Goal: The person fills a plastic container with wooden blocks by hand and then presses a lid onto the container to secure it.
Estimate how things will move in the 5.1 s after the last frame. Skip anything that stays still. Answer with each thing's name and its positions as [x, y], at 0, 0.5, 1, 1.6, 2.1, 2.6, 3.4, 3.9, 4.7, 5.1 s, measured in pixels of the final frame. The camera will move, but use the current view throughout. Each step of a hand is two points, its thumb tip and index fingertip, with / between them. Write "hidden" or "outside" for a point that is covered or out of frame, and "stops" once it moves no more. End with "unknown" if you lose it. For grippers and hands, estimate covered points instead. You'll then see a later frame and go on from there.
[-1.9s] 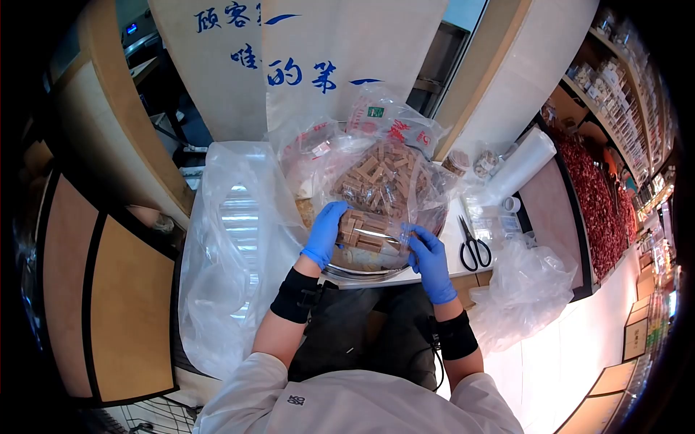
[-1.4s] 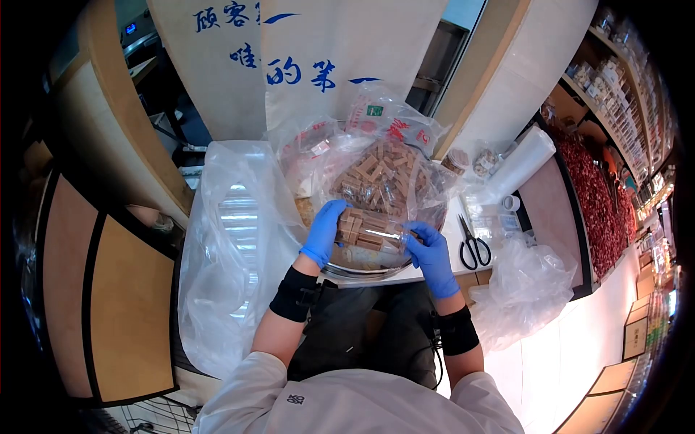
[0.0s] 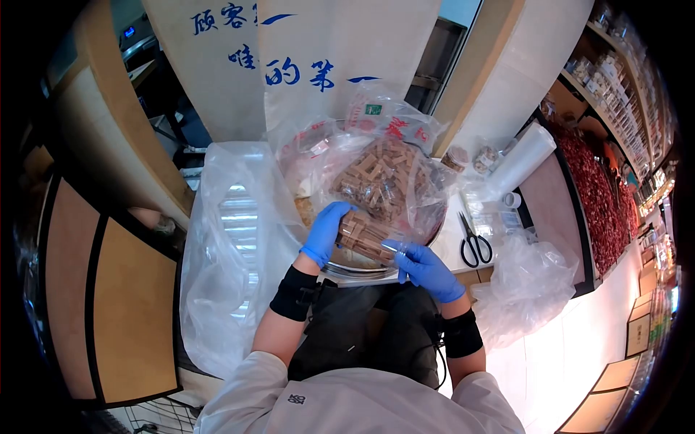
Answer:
clear plastic jar: [369, 238] [369, 237] [368, 236] [370, 230] [364, 217] [366, 220] stops
left hand: [342, 202]/[353, 206] [342, 202]/[352, 205] [343, 202]/[353, 206] [337, 199]/[348, 202] [324, 194]/[336, 197] [330, 196]/[343, 197] [331, 198]/[343, 200] stops
right hand: [398, 253]/[389, 240] [401, 246]/[394, 239] [385, 252]/[384, 247] [415, 225]/[410, 234] [413, 214]/[414, 198] [403, 223]/[404, 212] [417, 217]/[409, 211] [398, 204]/[406, 183] [400, 211]/[398, 184] [404, 207]/[398, 188]

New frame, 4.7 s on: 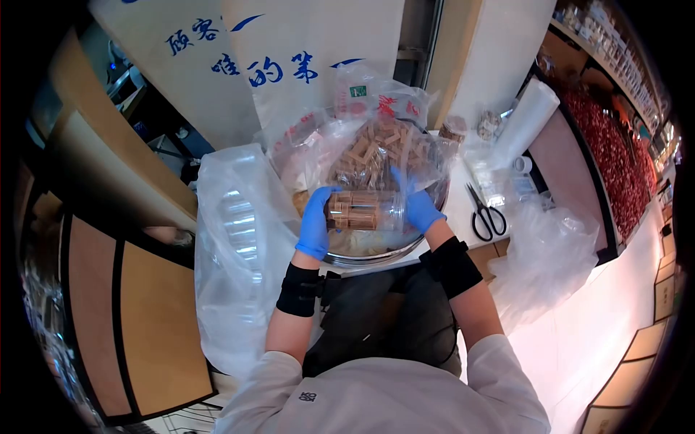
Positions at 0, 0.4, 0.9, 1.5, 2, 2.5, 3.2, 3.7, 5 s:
handful of wooden blocks: hidden hidden [420, 190] [422, 207] [409, 202] [419, 205] [421, 208] [411, 218] [411, 218]
right hand: [400, 191]/[394, 164] [404, 187]/[394, 168] [411, 185]/[415, 178] [407, 216]/[409, 204] [388, 204]/[396, 196] [403, 199]/[402, 194] [402, 206]/[400, 196] [396, 220]/[392, 213] [401, 213]/[396, 212]

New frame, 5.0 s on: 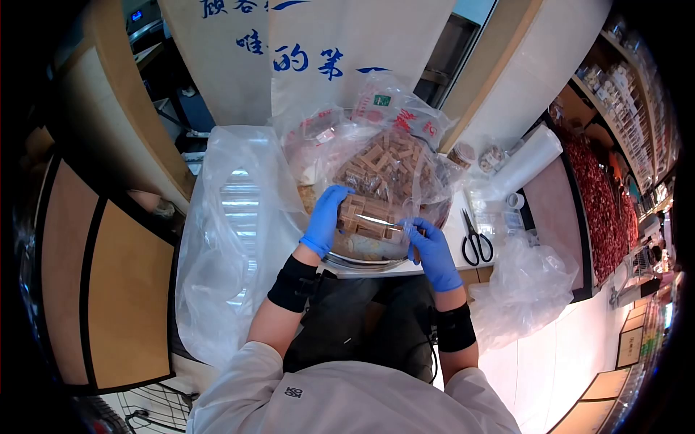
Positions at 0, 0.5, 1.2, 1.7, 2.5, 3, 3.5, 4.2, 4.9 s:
handful of wooden blocks: [417, 231] [414, 233] [425, 236] [426, 225] [423, 225] [417, 227] [431, 223] hidden hidden
right hand: [410, 225]/[403, 223] [397, 230]/[398, 215] [430, 213]/[423, 212] [413, 220]/[415, 209] [405, 224]/[404, 213] [404, 226]/[397, 215] [419, 219]/[407, 218] [405, 225]/[402, 217] [397, 232]/[392, 225]

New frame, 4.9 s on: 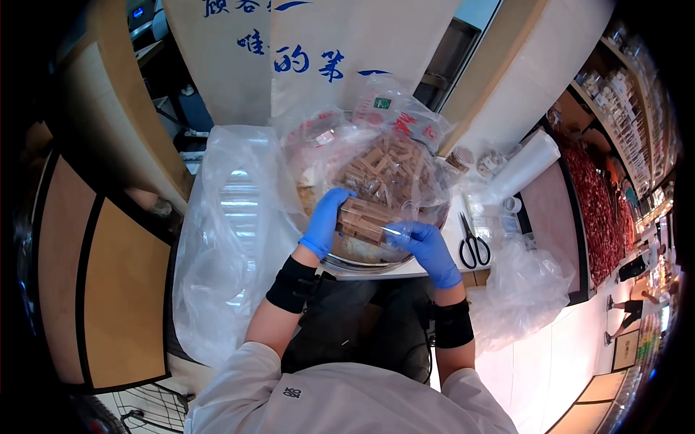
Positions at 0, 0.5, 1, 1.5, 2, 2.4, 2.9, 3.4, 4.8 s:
handful of wooden blocks: hidden hidden hidden hidden [445, 210] [408, 223] [393, 226] [392, 228] hidden
right hand: [397, 235]/[392, 227] [406, 200]/[411, 178] [411, 207]/[413, 201] [422, 195]/[422, 185] [451, 216]/[448, 207] [422, 222]/[410, 211] [399, 225]/[396, 213] [399, 224]/[396, 216] [425, 192]/[422, 187]

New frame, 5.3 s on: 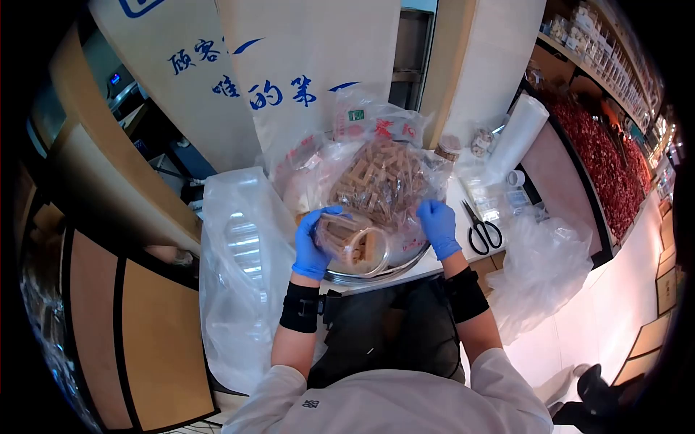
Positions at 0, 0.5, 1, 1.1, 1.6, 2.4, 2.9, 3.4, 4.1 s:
clear plastic jar: [351, 241] [335, 232] [350, 215] [350, 213] [348, 210] [339, 206] [344, 207] [355, 216] [361, 220]
handful of wooden blocks: hidden hidden hidden hidden hidden [408, 205] [430, 206] [397, 208] [391, 212]
left hand: [314, 208]/[334, 205] [319, 198]/[344, 201] [314, 203]/[328, 203] [312, 204]/[325, 203] [307, 205]/[321, 203] [296, 206]/[311, 202] [300, 206]/[313, 204] [312, 205]/[324, 205] [318, 206]/[332, 207]
right hand: [424, 203]/[423, 209] [398, 207]/[403, 200] [389, 214]/[399, 194] [387, 214]/[396, 194] [393, 213]/[400, 203] [402, 205]/[407, 204] [432, 210]/[429, 195] [396, 214]/[392, 197] [392, 206]/[387, 199]

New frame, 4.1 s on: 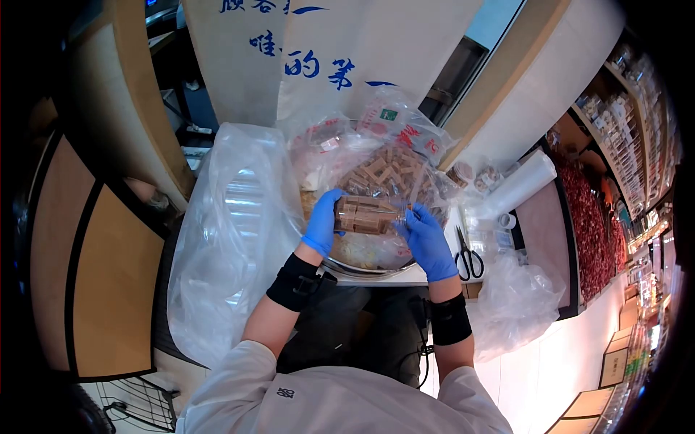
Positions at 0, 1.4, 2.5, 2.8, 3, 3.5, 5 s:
clear plastic jar: [371, 215] [372, 216] [371, 226] [370, 212] [371, 217] [372, 217] [344, 188]
handful of wooden blocks: [406, 216] [403, 218] [403, 242] [421, 218] [407, 222] hidden hidden
left hand: [335, 189]/[347, 194] [335, 190]/[346, 194] [342, 193]/[355, 196] [335, 188]/[347, 193] [335, 189]/[348, 193] [336, 189]/[349, 193] [316, 189]/[337, 185]
right hand: [409, 211]/[405, 202] [409, 211]/[404, 205] [403, 248]/[399, 241] [412, 221]/[414, 214] [400, 222]/[400, 216] [405, 215]/[404, 211] [393, 209]/[406, 194]

